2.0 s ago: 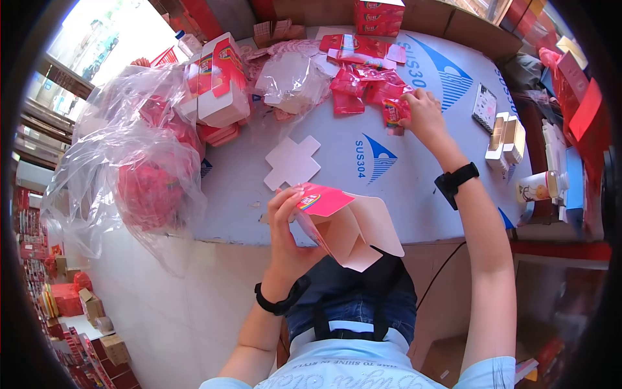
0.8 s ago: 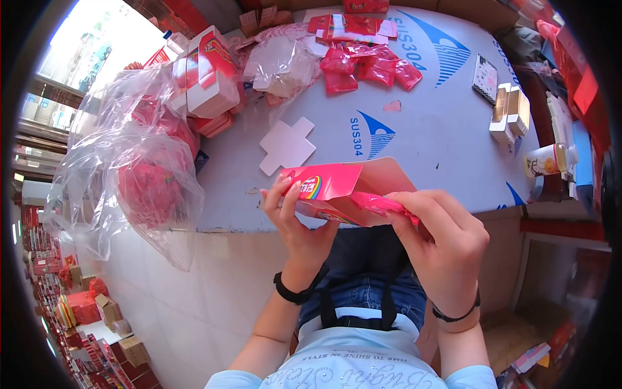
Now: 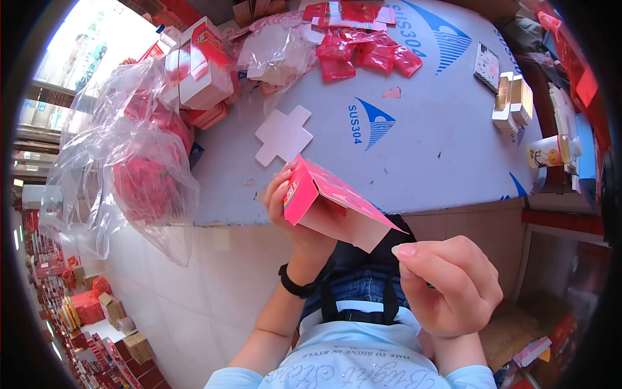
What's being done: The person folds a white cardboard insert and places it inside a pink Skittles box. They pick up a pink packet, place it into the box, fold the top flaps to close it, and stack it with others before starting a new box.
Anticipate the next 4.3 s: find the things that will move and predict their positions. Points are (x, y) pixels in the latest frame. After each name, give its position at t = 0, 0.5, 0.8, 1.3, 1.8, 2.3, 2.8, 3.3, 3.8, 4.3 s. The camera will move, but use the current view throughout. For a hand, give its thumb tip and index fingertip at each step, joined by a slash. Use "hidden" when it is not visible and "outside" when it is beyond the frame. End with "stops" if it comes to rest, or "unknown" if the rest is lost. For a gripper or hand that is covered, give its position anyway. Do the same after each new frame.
pink Skittles box: (328, 202) (332, 196) (329, 193) (329, 178) (334, 180) (334, 202) (318, 176) (330, 190) (325, 205) (333, 207)
pink candy packet: (375, 56) (375, 56) (375, 56) (375, 56) (370, 53) (377, 48) (389, 179) (361, 209) hidden hidden
left hand: (343, 193)/(290, 184) (355, 191)/(300, 192) (343, 189)/(295, 189) (356, 188)/(282, 174) (356, 186)/(287, 162) (341, 220)/(291, 167) (334, 190)/(271, 173) (351, 202)/(300, 189) (346, 202)/(294, 204) (350, 202)/(305, 201)
right hand: (405, 267)/(405, 246) (310, 264)/(344, 210) (315, 277)/(331, 229) (431, 117)/(427, 103) (376, 68)/(382, 41) (388, 46)/(394, 40) (415, 199)/(426, 190) (386, 225)/(377, 192) (366, 256)/(358, 229) (382, 254)/(368, 227)

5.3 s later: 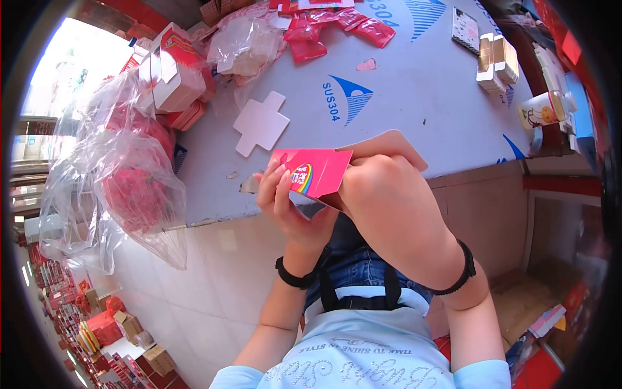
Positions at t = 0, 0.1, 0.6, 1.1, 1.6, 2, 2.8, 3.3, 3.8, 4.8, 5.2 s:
pink Skittles box: (316, 173) (315, 169) (313, 182) (318, 177) (336, 183) (368, 215) (360, 182) (360, 152) (352, 152) (355, 160) (356, 158)
left hand: (338, 184)/(288, 173) (337, 183)/(288, 172) (337, 186)/(284, 180) (335, 189)/(282, 174) (351, 197)/(305, 163) (360, 234)/(342, 173) (374, 186)/(318, 162) (313, 161)/(335, 135) (333, 154)/(340, 134) (353, 187)/(345, 166) (354, 189)/(352, 157)
right hand: (347, 199)/(345, 194) (344, 189)/(343, 184) (346, 224)/(332, 204) (348, 228)/(333, 212) (352, 246)/(342, 239) (412, 345)/(403, 355) (347, 208)/(366, 155) (358, 184)/(362, 133) (395, 142)/(355, 122) (367, 181)/(369, 164) (358, 185)/(365, 162)

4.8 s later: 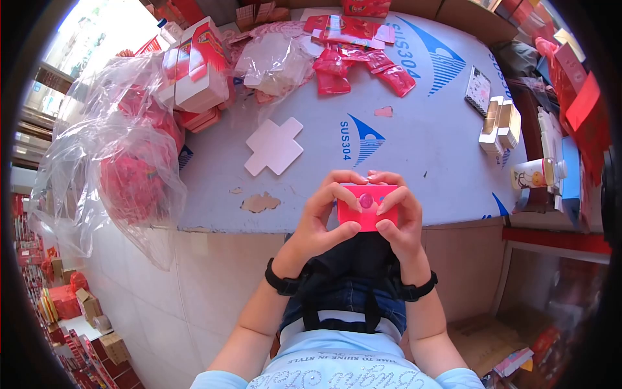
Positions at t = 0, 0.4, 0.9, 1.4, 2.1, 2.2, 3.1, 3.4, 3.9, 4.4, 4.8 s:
pink Skittles box: (367, 206) (368, 203) (368, 203) (367, 204) (369, 205) (369, 205) (368, 205) (366, 206) (366, 204) (366, 201) (370, 133)
left hand: (361, 230)/(357, 210) (360, 231)/(364, 202) (359, 231)/(366, 198) (358, 229)/(363, 194) (355, 217)/(361, 201) (359, 219)/(364, 200) (340, 217)/(362, 212) (341, 225)/(357, 215) (340, 224)/(361, 213) (354, 213)/(349, 164) (343, 136)/(319, 105)
right hand: (375, 227)/(378, 211) (363, 226)/(375, 208) (362, 223)/(376, 208) (362, 225)/(368, 202) (367, 220)/(371, 201) (369, 220)/(371, 200) (372, 226)/(367, 207) (373, 233)/(365, 208) (376, 237)/(364, 206) (383, 215)/(400, 155) (403, 200)/(445, 125)

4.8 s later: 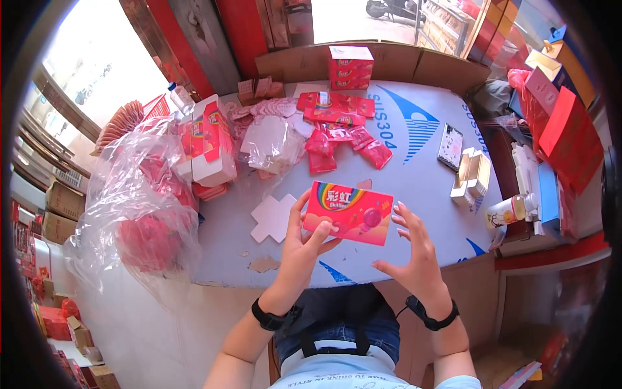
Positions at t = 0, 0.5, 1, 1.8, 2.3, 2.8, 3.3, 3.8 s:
pink Skittles box: (348, 213) (363, 64) (351, 44) (353, 49) stops
flat unfolded pink Skittles carton: (335, 104) (335, 104) (335, 104) (335, 104) (342, 105) (343, 98) (382, 66) (277, 164)
left hand: (327, 221)/(310, 193) (353, 63)/(335, 52) (331, 44)/(335, 40) (322, 105)/(321, 101) (328, 125)/(321, 91) (337, 127)/(344, 83) (382, 103)/(373, 51) (269, 145)/(297, 145)
right hand: (372, 262)/(402, 205) (386, 75)/(386, 63) (370, 42)/(368, 41) (363, 107)/(374, 100) (369, 98)/(374, 94) (373, 88)/(373, 87) (418, 81)/(413, 84) (434, 144)/(447, 147)

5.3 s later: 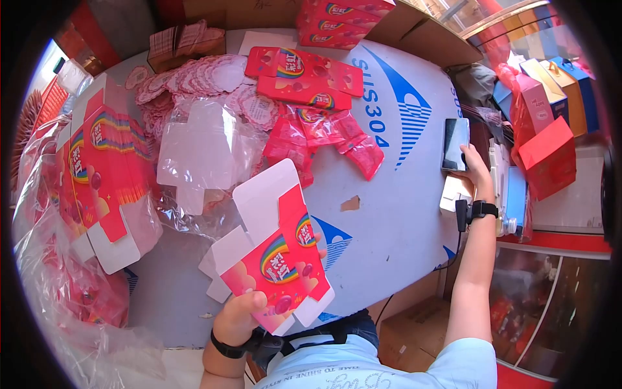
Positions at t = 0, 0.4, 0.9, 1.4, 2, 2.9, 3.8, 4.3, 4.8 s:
flat unfolded pink Skittles carton: (277, 255) (278, 257) (279, 256) (277, 258) (277, 256) (273, 256) (271, 261) (269, 260) (272, 274)
left hand: (257, 295)/(269, 254) (265, 293)/(280, 260) (269, 293)/(279, 261) (269, 292)/(285, 259) (268, 291)/(283, 263) (268, 293)/(275, 260) (263, 306)/(267, 272) (262, 315)/(266, 274) (273, 310)/(271, 262)
right hand: (464, 144)/(459, 143) (455, 162)/(459, 146) (454, 161)/(459, 144) (453, 153)/(456, 136) (453, 139)/(453, 138) (451, 134)/(457, 134) (447, 159)/(467, 129) (448, 160)/(465, 128) (450, 159)/(461, 124)

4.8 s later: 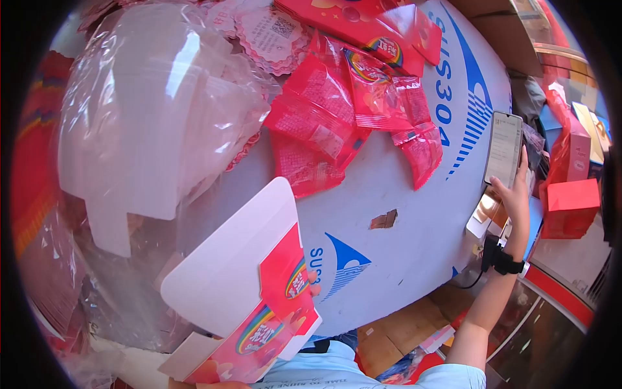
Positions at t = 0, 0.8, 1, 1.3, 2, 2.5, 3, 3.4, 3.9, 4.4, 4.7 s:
flat unfolded pink Skittles carton: (255, 306) (291, 272) (296, 257) stops
left hand: (255, 371)/(256, 298) (276, 360)/(249, 279) (252, 383)/(145, 289) unknown
right hand: (496, 179)/(522, 146) (498, 178)/(524, 145) (497, 178)/(524, 145) (497, 178)/(524, 145) (498, 174)/(523, 149) (499, 173)/(517, 148) (498, 173)/(517, 148) (498, 173)/(517, 148) (498, 174)/(517, 149) (502, 171)/(519, 146) (504, 167)/(514, 149)

